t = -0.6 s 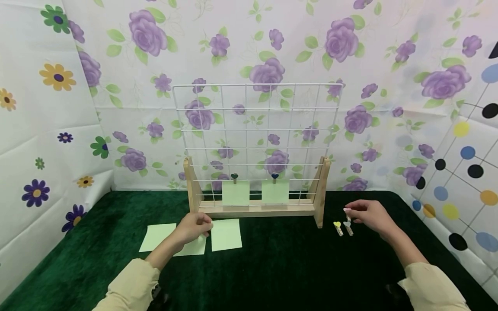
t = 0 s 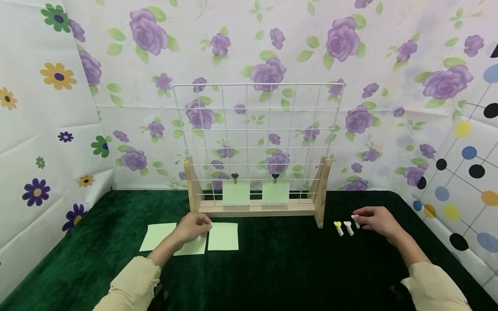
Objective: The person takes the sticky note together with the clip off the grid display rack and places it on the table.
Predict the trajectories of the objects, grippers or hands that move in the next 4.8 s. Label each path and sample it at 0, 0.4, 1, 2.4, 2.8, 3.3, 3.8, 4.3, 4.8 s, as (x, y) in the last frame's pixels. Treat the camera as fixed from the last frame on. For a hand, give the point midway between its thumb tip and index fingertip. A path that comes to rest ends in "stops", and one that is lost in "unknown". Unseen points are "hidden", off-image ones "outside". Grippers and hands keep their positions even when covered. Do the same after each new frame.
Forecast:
left hand: (210, 225) (212, 227) (211, 227) (210, 206) (215, 199) (218, 191) (223, 188) stops
right hand: (348, 215) (348, 218) (349, 220) (340, 205) (321, 199) (293, 192) (268, 184) (244, 176) (235, 173)

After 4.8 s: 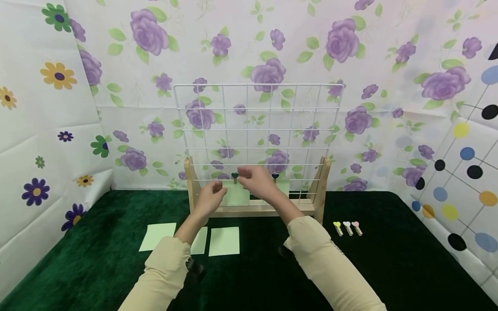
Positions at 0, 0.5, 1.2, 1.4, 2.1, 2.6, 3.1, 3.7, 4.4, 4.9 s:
pale green sticky note: (237, 194) (237, 194) (237, 195) (238, 194) (237, 195) (237, 194) (237, 194) (234, 198) (239, 206) (239, 215)
dark green heart clip: (235, 177) (234, 177) (233, 176) (233, 175) (233, 175) (234, 176) (234, 175) (243, 178) (258, 184) (276, 192)
left hand: (223, 185) (223, 186) (224, 184) (225, 185) (225, 184) (224, 184) (224, 184) (222, 187) (224, 194) (225, 201)
right hand: (235, 173) (232, 173) (229, 175) (228, 174) (230, 176) (230, 176) (229, 175) (237, 176) (252, 182) (270, 190)

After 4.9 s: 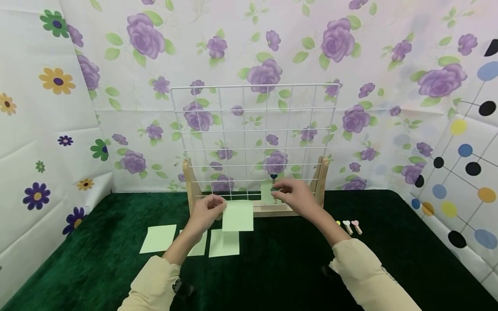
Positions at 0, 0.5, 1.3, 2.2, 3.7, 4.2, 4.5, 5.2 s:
pale green sticky note: (238, 216) (241, 224) (252, 232) (258, 237) (256, 240) stops
dark green heart clip: (275, 193) (299, 203) (339, 216) (364, 219) (364, 225) stops
left hand: (224, 202) (227, 211) (235, 217) (244, 222) (237, 219) (237, 208) (241, 204) (251, 193)
right hand: (269, 190) (293, 199) (330, 208) (355, 213) (357, 213) (351, 204) (339, 199) (301, 190)

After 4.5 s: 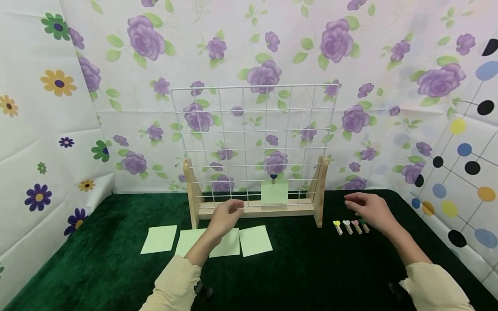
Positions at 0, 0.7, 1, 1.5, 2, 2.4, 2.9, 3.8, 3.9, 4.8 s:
dark blue heart clip: (274, 177) (274, 177) (274, 177) (274, 177) (273, 176) (272, 175) (271, 175) (272, 173) (273, 172) (288, 180)
left hand: (241, 205) (251, 193) (255, 191) (258, 190) (260, 192) (262, 192) (262, 190) (259, 195) stops
right hand: (339, 199) (301, 190) (284, 180) (272, 173) (268, 173) (266, 175) (266, 176) (267, 173) (267, 172) (280, 179)

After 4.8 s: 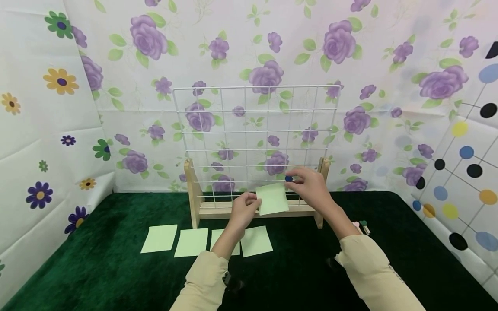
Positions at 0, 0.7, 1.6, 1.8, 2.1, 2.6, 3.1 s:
pale green sticky note: (272, 199) (273, 210) (277, 224) (278, 225) (282, 227) (283, 231) (286, 234)
dark blue heart clip: (289, 181) (306, 193) (342, 209) (350, 213) (360, 214) (371, 217) (373, 225)
left hand: (257, 197) (257, 207) (260, 221) (262, 222) (264, 223) (267, 225) (269, 228)
right hand: (281, 179) (299, 191) (333, 205) (341, 207) (351, 210) (363, 213) (364, 219)

